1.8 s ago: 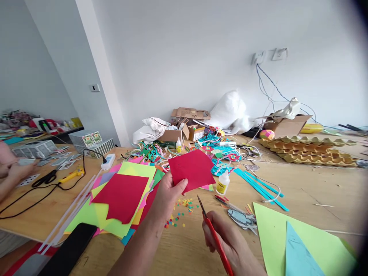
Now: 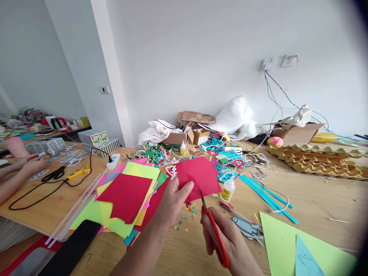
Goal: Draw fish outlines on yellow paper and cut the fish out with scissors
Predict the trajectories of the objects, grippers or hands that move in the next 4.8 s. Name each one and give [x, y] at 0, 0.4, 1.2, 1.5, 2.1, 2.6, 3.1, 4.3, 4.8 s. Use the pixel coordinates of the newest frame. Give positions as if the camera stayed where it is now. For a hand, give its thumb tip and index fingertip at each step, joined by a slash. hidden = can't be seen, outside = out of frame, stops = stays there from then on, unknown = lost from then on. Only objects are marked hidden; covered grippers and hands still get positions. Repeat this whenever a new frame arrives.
red-handled scissors: [212, 224] [212, 224] [214, 223] [217, 222] [215, 228] [225, 236] [220, 233] [221, 237] [223, 234]
red paper sheet: [198, 179] [199, 179] [201, 182] [205, 184] [202, 187] [201, 190] [205, 194] [213, 200] [215, 203]
left hand: [194, 181]/[194, 185] [194, 182]/[194, 187] [196, 185]/[196, 192] [199, 188]/[200, 194] [196, 181]/[200, 179] [195, 184]/[199, 182] [200, 188]/[205, 182] [208, 194]/[213, 190] [211, 196]/[217, 191]
right hand: [199, 212]/[205, 233] [200, 212]/[204, 233] [202, 210]/[206, 231] [203, 209]/[207, 229] [204, 217]/[207, 240] [219, 226]/[221, 256] [214, 219]/[213, 244] [212, 220]/[211, 243] [215, 222]/[215, 246]

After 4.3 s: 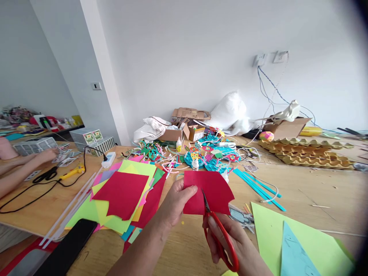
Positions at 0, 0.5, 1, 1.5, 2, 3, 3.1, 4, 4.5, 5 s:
red-handled scissors: [214, 226] [216, 224] [218, 222] [220, 221] [223, 219] [230, 219] [232, 221] [228, 225] [238, 234] [242, 237]
red paper sheet: [206, 192] [208, 195] [210, 198] [213, 200] [213, 203] [211, 209] [212, 208] [210, 200] [212, 204] [217, 220]
small red paper piece: hidden hidden hidden hidden hidden [234, 197] [233, 196] [236, 202] [243, 211] [236, 226]
left hand: [202, 187]/[207, 183] [205, 189]/[211, 184] [209, 193]/[215, 188] [212, 196]/[220, 192] [217, 201]/[224, 198] [220, 202]/[223, 204] [220, 201]/[223, 202] [219, 204]/[221, 204] [218, 208]/[227, 207] [222, 227]/[230, 234]
right hand: [206, 211]/[205, 233] [208, 213]/[209, 235] [210, 212]/[211, 237] [212, 212]/[212, 235] [214, 211]/[217, 236] [222, 210]/[220, 233] [225, 210]/[224, 239] [224, 215]/[221, 236] [235, 223]/[229, 247] unknown

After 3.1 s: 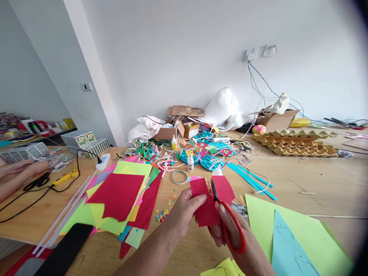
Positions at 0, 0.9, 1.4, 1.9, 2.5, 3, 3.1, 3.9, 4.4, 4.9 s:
red-handled scissors: [223, 213] [220, 218] [229, 225] [233, 229] [238, 233] [238, 207] [239, 206] [233, 212] [232, 215] [241, 210]
red paper sheet: [204, 202] [203, 195] [206, 199] [211, 215] [205, 221] [192, 205] [197, 210] [200, 224] [206, 227] outside
small red paper piece: [224, 189] [227, 195] [234, 203] [227, 218] [219, 240] [214, 205] [215, 207] [213, 220] [214, 220] outside
left hand: [211, 195]/[215, 196] [211, 198]/[213, 198] [211, 202]/[219, 200] [215, 220]/[223, 227] [215, 223]/[216, 220] [199, 204]/[199, 199] [200, 205]/[202, 201] [208, 218]/[207, 206] [214, 220]/[216, 216] outside
right hand: [216, 203]/[217, 231] [216, 208]/[213, 229] [226, 215]/[221, 239] unknown

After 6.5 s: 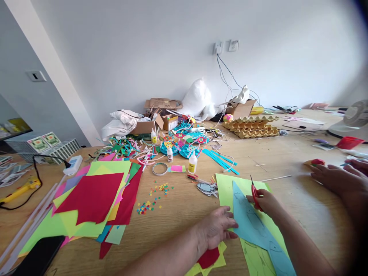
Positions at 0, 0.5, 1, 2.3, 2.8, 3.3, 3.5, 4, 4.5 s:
red-handled scissors: [255, 193] [249, 197] [260, 188] [215, 159] [203, 166] [171, 194] [166, 191] [172, 191] [171, 188]
light blue paper with fish outlines: [253, 222] [254, 232] [262, 230] [153, 155] hidden hidden hidden hidden hidden
left hand: [241, 228]/[234, 208] [240, 226]/[235, 208] [225, 205]/[223, 199] [177, 192]/[185, 195] [179, 177]/[183, 181] [141, 159]/[148, 163] [143, 161]/[151, 163] [150, 163]/[159, 163] [150, 164]/[160, 167]
right hand: [246, 192]/[246, 192] [239, 199]/[244, 198] [245, 192]/[250, 188] [199, 155]/[206, 156] [188, 159]/[195, 165] [160, 191]/[168, 205] [156, 187]/[166, 203] [160, 184]/[169, 199] [161, 184]/[169, 200]

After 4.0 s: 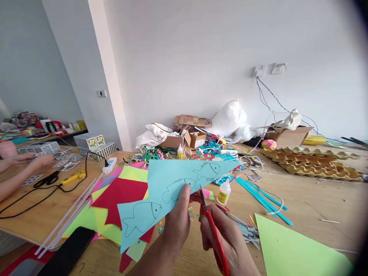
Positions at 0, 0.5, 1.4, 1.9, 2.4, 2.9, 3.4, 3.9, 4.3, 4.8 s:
light blue paper with fish outlines: [170, 186] [170, 185] [170, 184] [172, 182] [170, 180] stops
left hand: [187, 184]/[195, 186] [187, 185]/[196, 190] [189, 185]/[197, 187] [190, 184]/[197, 186] [188, 183]/[195, 184] [190, 181]/[193, 177] [192, 184]/[195, 181] stops
right hand: [199, 211]/[205, 233] [199, 212]/[205, 233] [200, 213]/[209, 235] [202, 212]/[209, 233] [201, 215]/[208, 241] [208, 218]/[212, 242] [205, 212]/[211, 240] [201, 212]/[211, 238] stops

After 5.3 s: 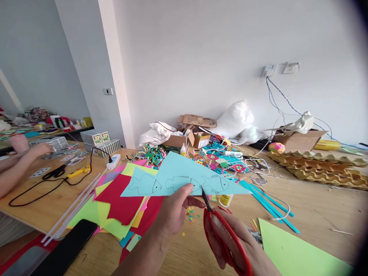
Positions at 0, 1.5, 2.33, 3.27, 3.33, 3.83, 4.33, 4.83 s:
light blue paper with fish outlines: [176, 178] [175, 179] [178, 180] [182, 184] [182, 184] [182, 183] [184, 185] [186, 188]
right hand: [214, 221]/[212, 241] [202, 213]/[211, 238] [204, 211]/[210, 234] [210, 206]/[216, 234] [209, 207]/[216, 234] [212, 210]/[213, 237] [213, 210]/[216, 242] [213, 208]/[214, 241]

